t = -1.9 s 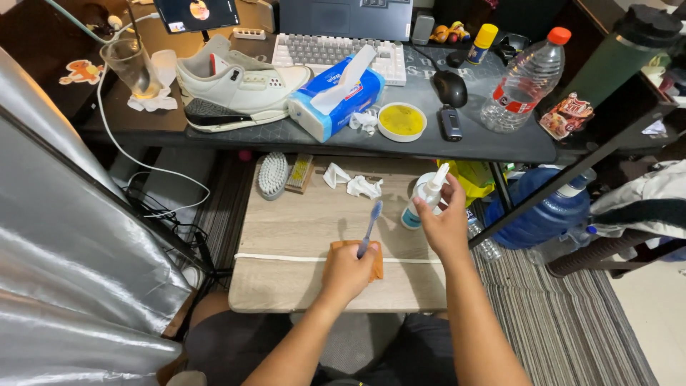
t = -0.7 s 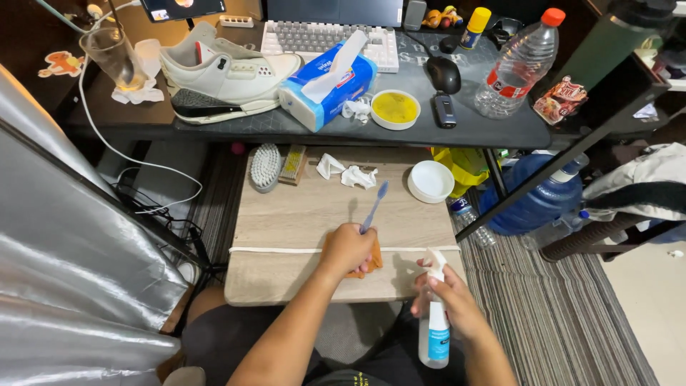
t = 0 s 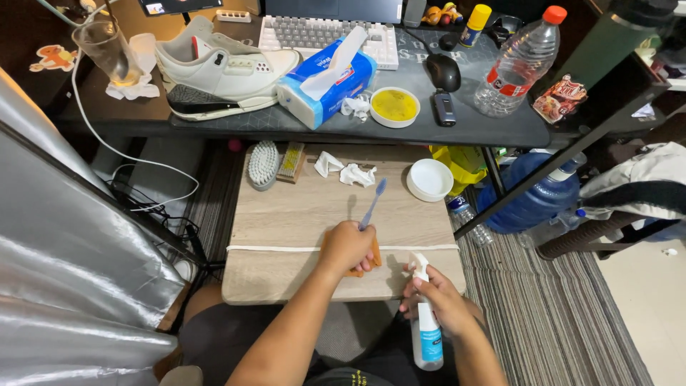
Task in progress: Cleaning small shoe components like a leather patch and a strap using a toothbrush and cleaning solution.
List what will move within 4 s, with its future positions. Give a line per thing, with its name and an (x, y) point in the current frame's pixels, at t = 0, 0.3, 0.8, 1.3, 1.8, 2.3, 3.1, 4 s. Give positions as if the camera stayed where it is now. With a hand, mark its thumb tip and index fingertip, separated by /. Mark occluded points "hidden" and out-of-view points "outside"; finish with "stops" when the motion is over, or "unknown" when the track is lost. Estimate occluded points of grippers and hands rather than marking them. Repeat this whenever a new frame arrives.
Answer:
clear spray bottle with blue label: (426, 322) (425, 326) (416, 319) (419, 315) (421, 314) (430, 267) (402, 178) (403, 175)
blue toothbrush: (372, 206) (372, 205) (370, 205) (370, 205) (371, 206) (371, 206) (367, 208) (416, 194)
right hand: (414, 281)/(404, 268) (412, 281)/(401, 273) (401, 270)/(391, 272) (405, 266)/(397, 268) (407, 265)/(398, 269) (428, 235)/(429, 220) (413, 163)/(433, 148) (413, 213)/(404, 214)

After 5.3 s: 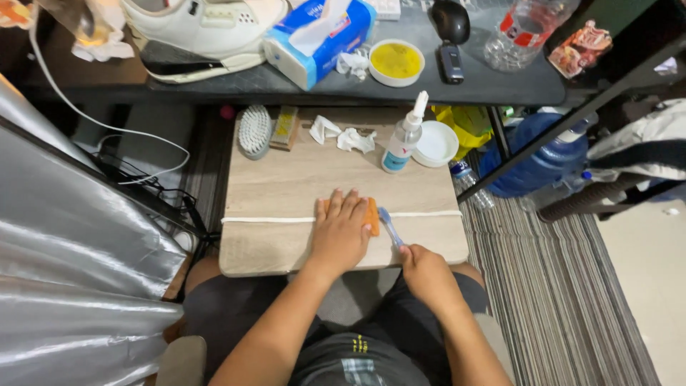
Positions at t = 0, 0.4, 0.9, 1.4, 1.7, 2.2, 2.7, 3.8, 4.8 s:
left hand: (369, 228)/(365, 201) (368, 227)/(365, 201) (367, 225)/(364, 201) (360, 226)/(360, 202) (362, 218)/(351, 199) (363, 206)/(351, 211) (373, 205)/(373, 192) (372, 217)/(370, 190) (372, 218)/(368, 192)
right hand: (404, 246)/(406, 259) (410, 246)/(413, 262) (416, 245)/(419, 263) (418, 247)/(421, 264) (416, 247)/(419, 265) (416, 248)/(418, 265) (416, 248)/(418, 266) (413, 247)/(418, 264) (414, 241)/(424, 256)

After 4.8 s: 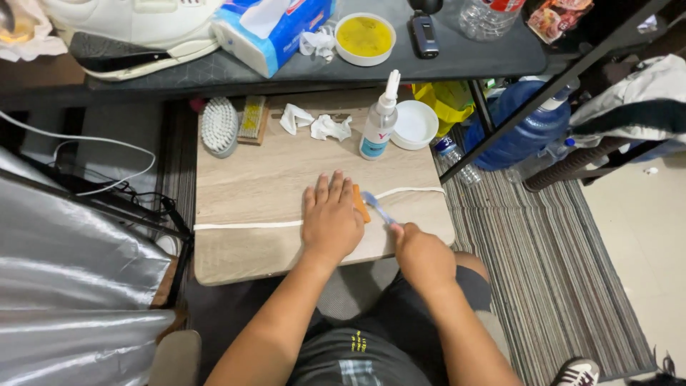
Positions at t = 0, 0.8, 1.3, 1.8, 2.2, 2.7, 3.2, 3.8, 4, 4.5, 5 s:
blue toothbrush: (381, 212) (397, 209) (399, 209) (403, 203) (402, 203) (389, 209) (386, 212) (381, 212) (391, 209) (385, 211) (391, 205)
right hand: (398, 229)/(409, 243) (412, 229)/(425, 243) (414, 228)/(424, 243) (420, 219)/(425, 237) (419, 217)/(422, 236) (404, 226)/(414, 239) (398, 230)/(411, 240) (396, 230)/(408, 239) (404, 226)/(414, 239) (394, 229)/(401, 246) (400, 227)/(410, 239)

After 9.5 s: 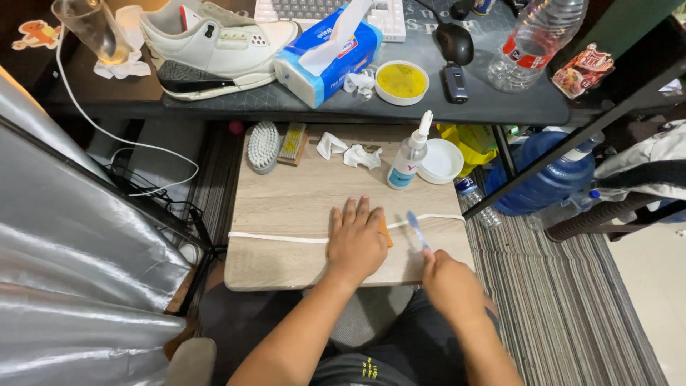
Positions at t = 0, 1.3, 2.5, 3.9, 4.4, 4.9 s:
blue toothbrush: (419, 233) (425, 231) (428, 231) (404, 239) (411, 235) (420, 231)
right hand: (427, 254)/(436, 269) (433, 249)/(443, 262) (435, 247)/(444, 261) (414, 259)/(423, 269) (423, 254)/(430, 267) (429, 250)/(436, 261)

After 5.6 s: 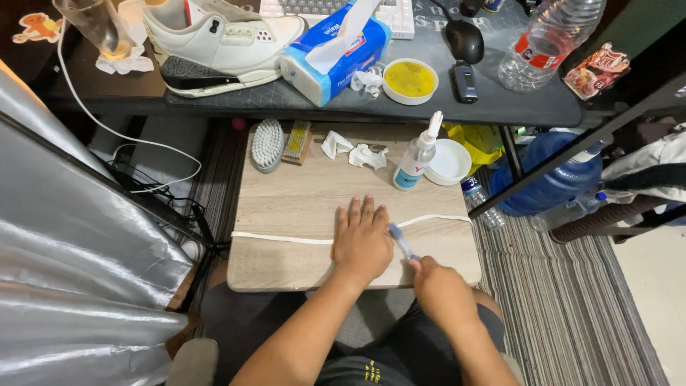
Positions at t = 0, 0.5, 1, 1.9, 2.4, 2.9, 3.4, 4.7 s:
blue toothbrush: (404, 244) (411, 240) (429, 232) (412, 240) (403, 244) (402, 243) (420, 234) (412, 239)
right hand: (414, 265)/(425, 274) (420, 260)/(429, 273) (436, 250)/(443, 265) (422, 259)/(430, 273) (413, 263)/(425, 273) (412, 264)/(425, 272) (431, 253)/(439, 264) (422, 258)/(432, 268)

